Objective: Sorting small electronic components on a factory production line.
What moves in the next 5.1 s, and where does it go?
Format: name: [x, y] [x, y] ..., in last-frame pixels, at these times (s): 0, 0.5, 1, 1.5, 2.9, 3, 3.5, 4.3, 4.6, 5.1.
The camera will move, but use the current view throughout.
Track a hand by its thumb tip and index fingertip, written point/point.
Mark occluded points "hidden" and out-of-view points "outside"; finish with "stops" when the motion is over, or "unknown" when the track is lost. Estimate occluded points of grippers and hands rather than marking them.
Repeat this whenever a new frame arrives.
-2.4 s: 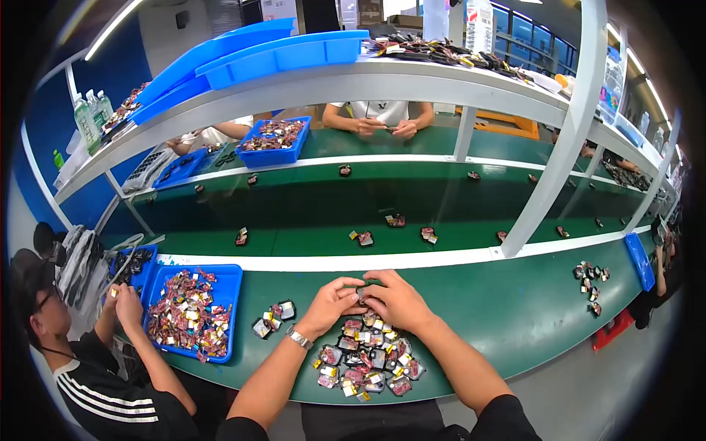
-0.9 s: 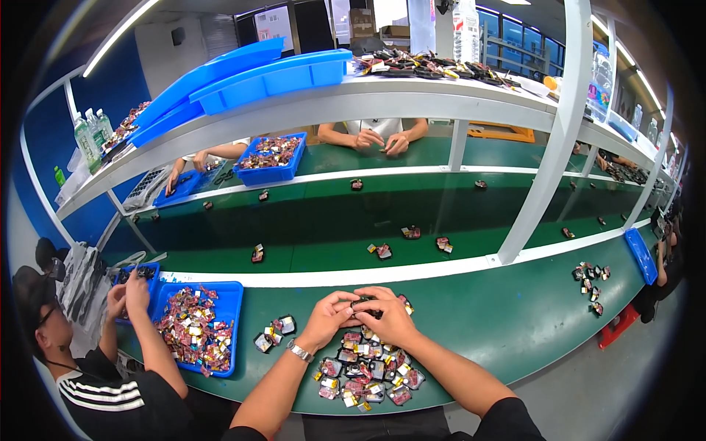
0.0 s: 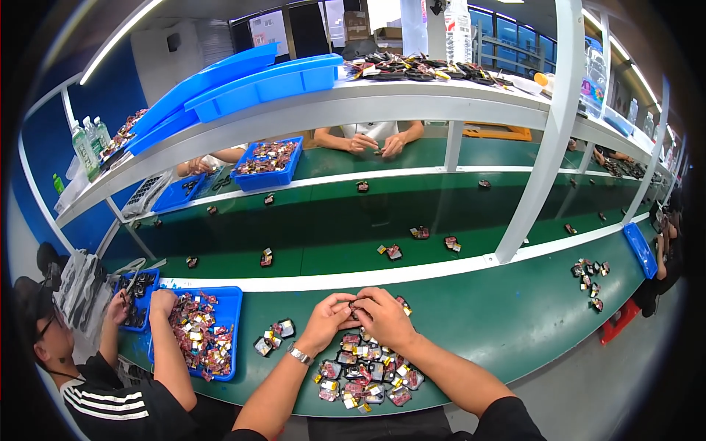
small black casing with red circuit board: [355, 309] [373, 303] [357, 254] [437, 247] stops
small black casing with red circuit board: [392, 252] [392, 252] [392, 252] [392, 252] [357, 311] [358, 311] [371, 310] stops
left hand: [350, 308]/[355, 299] [353, 306]/[356, 301] [332, 297]/[334, 291] [337, 300]/[341, 297] [358, 319]/[367, 301] [359, 319]/[367, 302] [358, 314]/[365, 303] stops
right hand: [359, 312]/[358, 305] [363, 306]/[360, 299] [361, 251]/[365, 247] [416, 258]/[430, 241] [369, 320]/[369, 315] [369, 319]/[369, 315] [368, 322]/[367, 317] [364, 319]/[362, 314] stops

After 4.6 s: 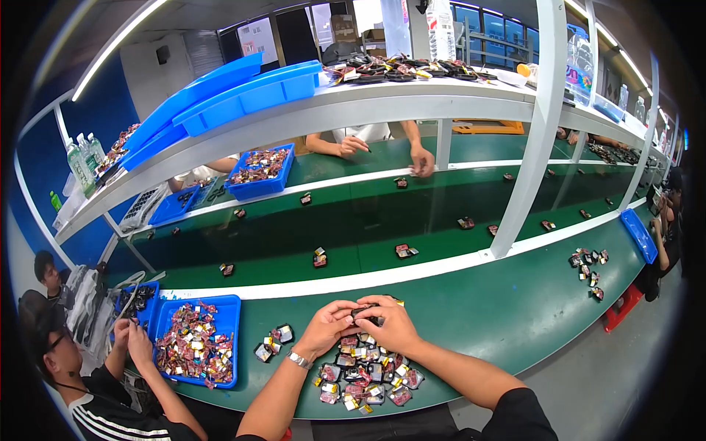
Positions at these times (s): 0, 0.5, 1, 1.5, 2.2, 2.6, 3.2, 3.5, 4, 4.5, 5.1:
small black casing with red circuit board: [361, 314] [361, 314] [362, 313] [359, 313] [356, 314] [359, 315] [358, 311] [361, 310] [416, 247] [451, 239] [451, 239]
small black casing with red circuit board: [466, 223] [466, 223] [466, 223] [466, 223] [466, 223] [466, 223] [466, 223] [466, 223] [466, 223] [514, 215] [540, 211]
left hand: [351, 317]/[356, 306] [350, 315]/[357, 306] [350, 315]/[356, 307] [346, 311]/[351, 303] [346, 311]/[352, 302] [351, 311]/[354, 304] [354, 316]/[355, 306] [353, 315]/[356, 303] [340, 308]/[344, 299] [332, 309]/[334, 307] [330, 311]/[333, 309]
right hand: [361, 322]/[359, 317] [360, 322]/[358, 316] [361, 323]/[356, 315] [359, 325]/[353, 311] [362, 315]/[362, 307] [362, 317]/[362, 310] [362, 316]/[362, 307] [363, 314]/[363, 307] [415, 241]/[420, 237] [526, 238]/[528, 237] [508, 219]/[520, 213]

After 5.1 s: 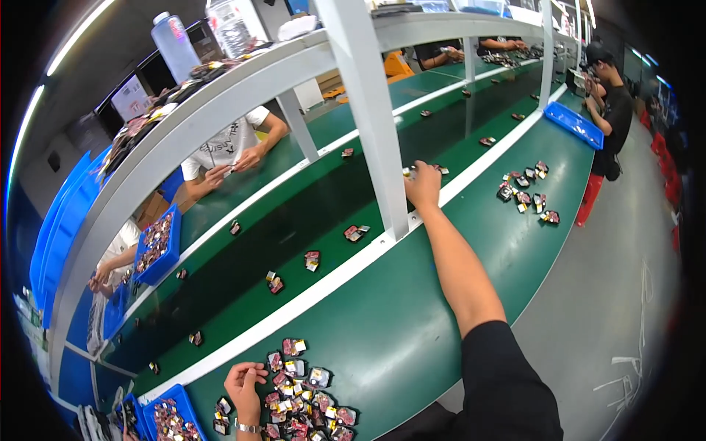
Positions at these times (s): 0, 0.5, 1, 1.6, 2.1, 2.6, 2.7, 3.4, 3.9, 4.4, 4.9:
small black casing with red circuit board: [410, 171] [202, 431] [207, 417] [184, 419] [181, 425] [224, 396] [239, 392] [254, 389] [198, 406] [182, 414] [189, 408]
left hand: [249, 370]/[252, 367] [259, 367]/[262, 362] [260, 369]/[267, 355] [262, 366]/[264, 355] [268, 375]/[269, 358] [263, 377]/[262, 360] [262, 380]/[258, 362] [257, 371]/[254, 359] [268, 371]/[268, 358] stops
right hand: [400, 179]/[412, 167] [361, 317]/[355, 287] [280, 381]/[246, 361] [273, 370]/[260, 361] [283, 377]/[278, 377] [276, 382]/[272, 374] [273, 380]/[270, 374] [269, 382]/[269, 376] [277, 377]/[271, 370] stops

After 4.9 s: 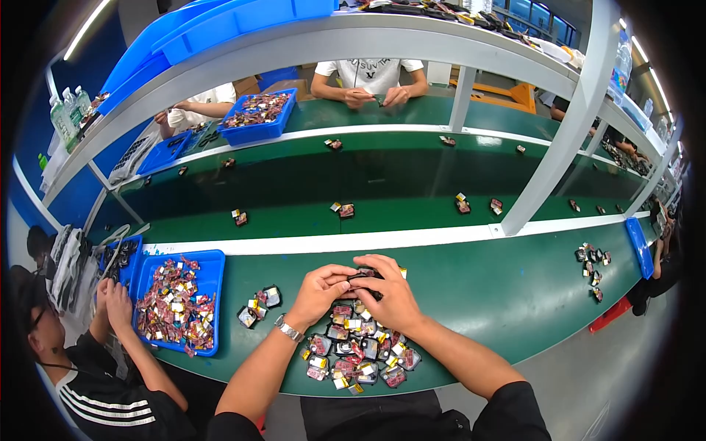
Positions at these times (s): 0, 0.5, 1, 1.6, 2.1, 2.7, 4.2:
small black casing with red circuit board: [363, 279] [368, 279] [372, 276] [366, 279] [370, 279] [451, 207] [474, 209]
small black casing with board and battery: [462, 204] [462, 204] [462, 204] [462, 204] [462, 204] [462, 204] [358, 296]
left hand: [348, 283]/[354, 273] [346, 284]/[351, 273] [342, 281]/[348, 270] [347, 281]/[353, 268] [347, 278]/[350, 269] [337, 274]/[340, 262] [346, 278]/[356, 273]
right hand: [360, 293]/[355, 281] [358, 294]/[352, 280] [363, 290]/[361, 280] [360, 285]/[363, 275] [359, 281]/[361, 272] [442, 201]/[446, 199] [361, 301]/[349, 272]

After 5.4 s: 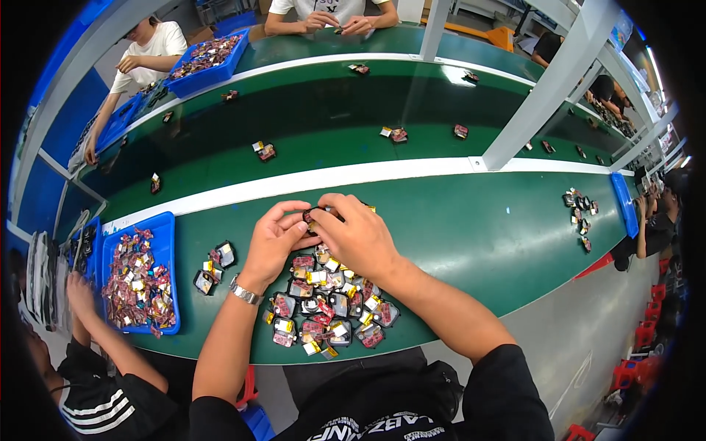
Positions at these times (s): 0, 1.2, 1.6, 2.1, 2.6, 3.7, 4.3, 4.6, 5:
small black casing with board and battery: [316, 218] [310, 222] [315, 222] [318, 218] [343, 212] [321, 215] [310, 225] [321, 226] [335, 221]
right hand: [327, 231]/[319, 214] [329, 232]/[326, 225] [325, 238]/[323, 232] [320, 231]/[318, 223] [326, 232]/[322, 224] [321, 229]/[316, 217] [322, 226]/[319, 217] [319, 230]/[318, 221] [320, 222]/[320, 213]

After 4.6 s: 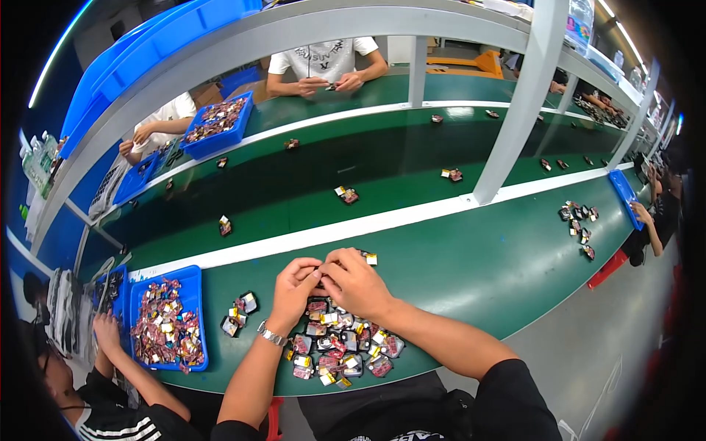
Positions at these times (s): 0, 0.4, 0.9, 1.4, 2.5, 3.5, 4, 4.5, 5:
small black casing with board and battery: [322, 275] [334, 270] [441, 187] stops
small black casing with board and battery: [453, 174] [453, 174] [453, 174] hidden [326, 270] [333, 274] [331, 275] stops
right hand: [329, 278]/[327, 271] [329, 271]/[328, 263] [426, 177]/[429, 174] [452, 170]/[459, 158] [335, 277]/[327, 264] [334, 287]/[335, 281] [331, 285]/[329, 278] [331, 285]/[324, 277] [330, 285]/[323, 277]

